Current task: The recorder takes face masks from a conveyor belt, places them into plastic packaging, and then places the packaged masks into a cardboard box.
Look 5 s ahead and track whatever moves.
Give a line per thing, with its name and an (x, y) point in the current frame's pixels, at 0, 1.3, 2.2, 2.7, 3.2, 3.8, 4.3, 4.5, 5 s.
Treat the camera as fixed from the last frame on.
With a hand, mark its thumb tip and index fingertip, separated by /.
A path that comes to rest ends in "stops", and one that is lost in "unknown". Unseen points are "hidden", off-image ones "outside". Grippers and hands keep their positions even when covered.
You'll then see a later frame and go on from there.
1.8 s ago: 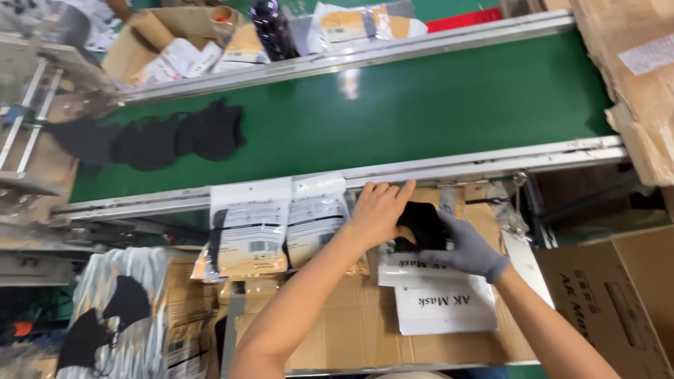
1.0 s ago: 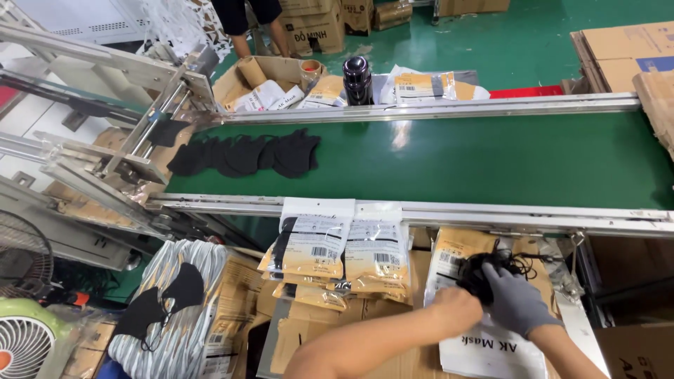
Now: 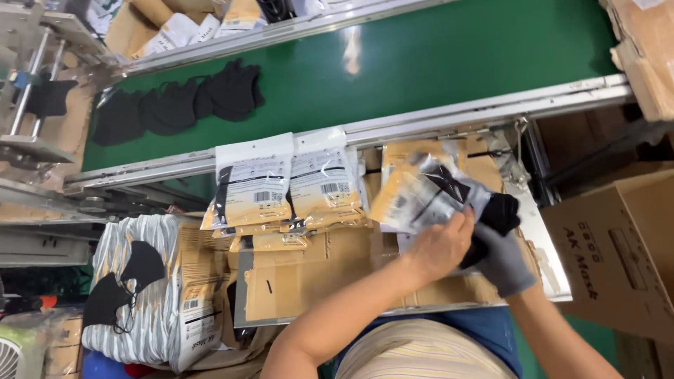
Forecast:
plastic mask pouch: (427, 200) (428, 243) (332, 171) (316, 169) (465, 119) outside (670, 278) (645, 291) (639, 287)
stack of packaged masks: (251, 186) (251, 186) (272, 194) (247, 194) (363, 86) outside (577, 240) (572, 253) (573, 255)
stack of packaged masks: (324, 181) (324, 181) (338, 187) (316, 185) (445, 132) outside (665, 281) (641, 293) (641, 288)
left hand: (456, 232)/(462, 207) (409, 193)/(406, 197) (265, 192)/(269, 204) (248, 213)/(250, 189) (400, 51)/(403, 52) outside (589, 238)/(571, 224) (585, 242)/(569, 227) (604, 227)/(585, 232)
right hand: (473, 225)/(470, 215) (465, 283)/(459, 278) (338, 165)/(354, 165) (328, 165)/(333, 154) (453, 168)/(449, 135) outside (632, 261)/outside (607, 267)/(642, 259) (629, 269)/(659, 249)

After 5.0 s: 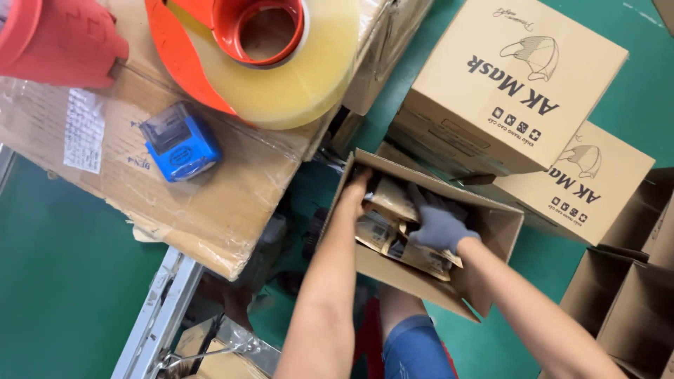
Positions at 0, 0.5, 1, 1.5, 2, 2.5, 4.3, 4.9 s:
plastic mask pouch: (430, 244) (426, 268) (437, 283) (444, 287) hidden hidden hidden hidden
stack of packaged masks: (381, 216) (370, 237) (374, 263) (389, 263) (389, 263) (389, 263) hidden hidden
stack of packaged masks: (430, 251) (426, 273) (437, 288) (444, 293) (448, 247) (429, 267) hidden hidden
open cardboard box: (423, 234) (423, 234) (423, 234) (423, 234) (454, 310) (401, 357) outside outside
left hand: (371, 170)/(369, 174) (412, 253)/(378, 218) (415, 296)/(390, 253) (351, 262)/(345, 237) (374, 285)/(356, 245) outside outside outside
right hand: (410, 235)/(410, 182) (406, 231)/(400, 204) (394, 235)/(376, 218) (419, 249)/(399, 235) (394, 261)/(381, 242) (413, 302)/(416, 265) (409, 259)/(413, 239) outside/(42, 307)

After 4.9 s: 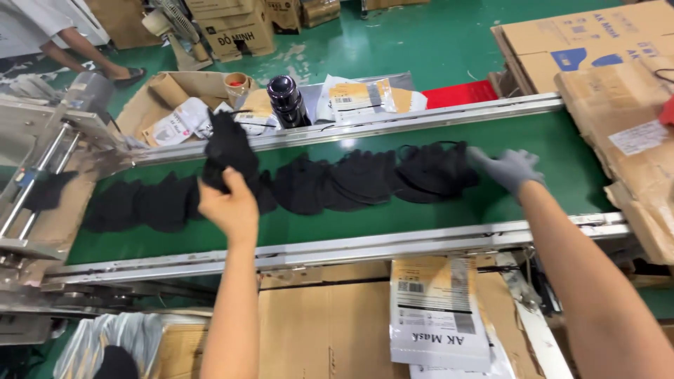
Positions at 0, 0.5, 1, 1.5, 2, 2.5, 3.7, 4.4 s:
stack of black masks: (434, 172) (468, 147) (408, 179) (424, 264) (439, 297) (434, 298) (478, 354) (498, 337)
small bunch of black masks: (229, 153) (346, 134) (360, 165) hidden hidden hidden hidden hidden
plastic mask pouch: (434, 308) (434, 308) (434, 308) (434, 308) (434, 308) (434, 308) (409, 309) (442, 342)
left hand: (229, 168)/(228, 167) (341, 158)/(336, 145) (377, 183)/(372, 167) (418, 282)/(407, 240) (436, 336)/(431, 261) (420, 332)/(415, 249) (436, 326)/(437, 320) outside/(476, 352)
right hand: (467, 158)/(498, 162) (479, 144)/(486, 132) (423, 183)/(428, 164) (429, 311)/(456, 243) (436, 340)/(455, 258) (429, 331)/(423, 270) (489, 358)/(473, 339) (480, 376)/(473, 351)

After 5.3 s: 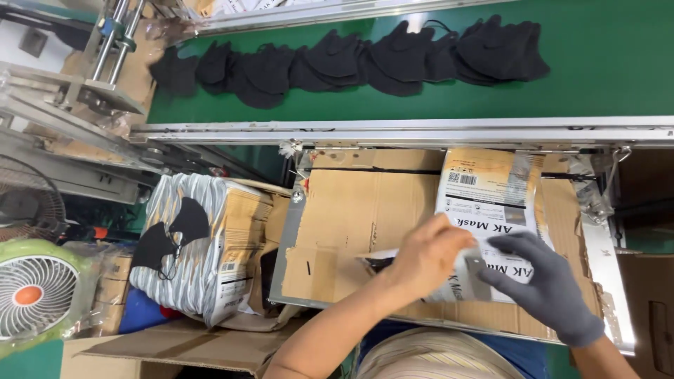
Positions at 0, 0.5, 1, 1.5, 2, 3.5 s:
plastic mask pouch: (442, 274) (360, 230) (320, 192) stops
stack of black masks: (500, 53) (500, 53) (500, 53) (500, 53) (474, 55) (480, 185)
left hand: (462, 256)/(478, 248) (339, 179)/(338, 183) (297, 85)/(288, 57) (358, 82)/(355, 52) (442, 87)/(436, 46) (454, 201)/(475, 139)
right hand: (477, 276)/(478, 255) (466, 250)/(471, 238) (501, 251)/(500, 227) (496, 249)/(497, 223) (534, 47)/(583, 58) (471, 213)/(484, 163)

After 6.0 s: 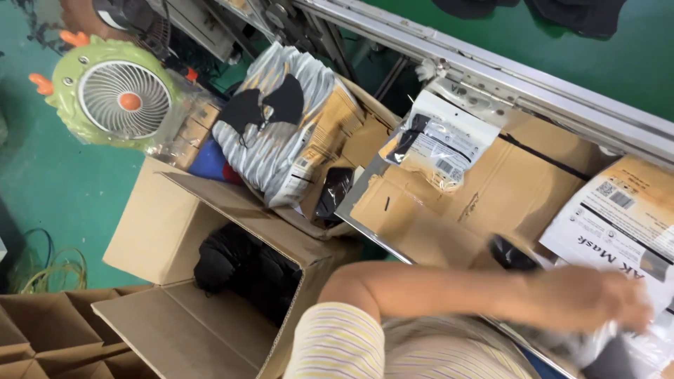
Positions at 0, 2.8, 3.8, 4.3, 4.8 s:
plastic mask pouch: (563, 311) (482, 162) stops
bundle of empty mask pouches: (316, 142) (302, 149) (667, 279) outside outside
left hand: (625, 322)/(646, 318) (294, 153)/(293, 142) (544, 216)/(533, 195) (554, 204)/(540, 162) (471, 10)/outside

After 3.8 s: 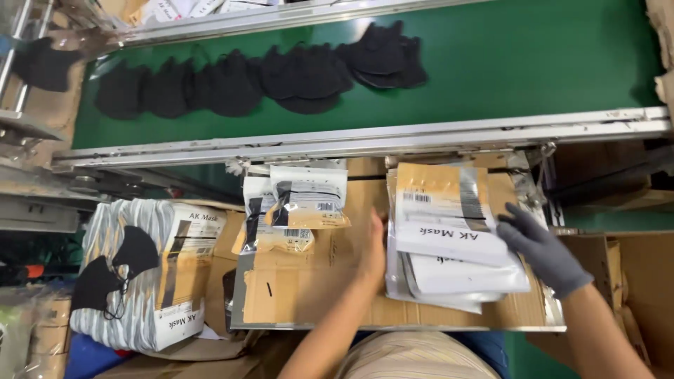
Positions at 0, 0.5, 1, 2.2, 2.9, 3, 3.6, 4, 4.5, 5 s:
stack of black masks: (384, 58) (384, 58) (384, 58) (397, 40) (486, 222) (478, 274) (445, 259) (462, 289) (509, 267) (493, 266)
left hand: (384, 221)/(376, 206) (374, 213)/(351, 188) (251, 109)/(245, 91) (375, 96)/(375, 66) (436, 213)/(398, 121) (429, 224)/(405, 134) (416, 211)/(401, 146) (419, 237)/(414, 163) (416, 222)/(404, 166) (435, 253)/(440, 243)
right hand: (501, 230)/(502, 210) (506, 213)/(512, 191) (558, 120)/(557, 130) (436, 75)/(451, 64) (457, 194)/(466, 148) (451, 206)/(460, 151) (432, 218)/(432, 171) (426, 232)/(417, 190) (439, 218)/(434, 179) (467, 211)/(450, 187)

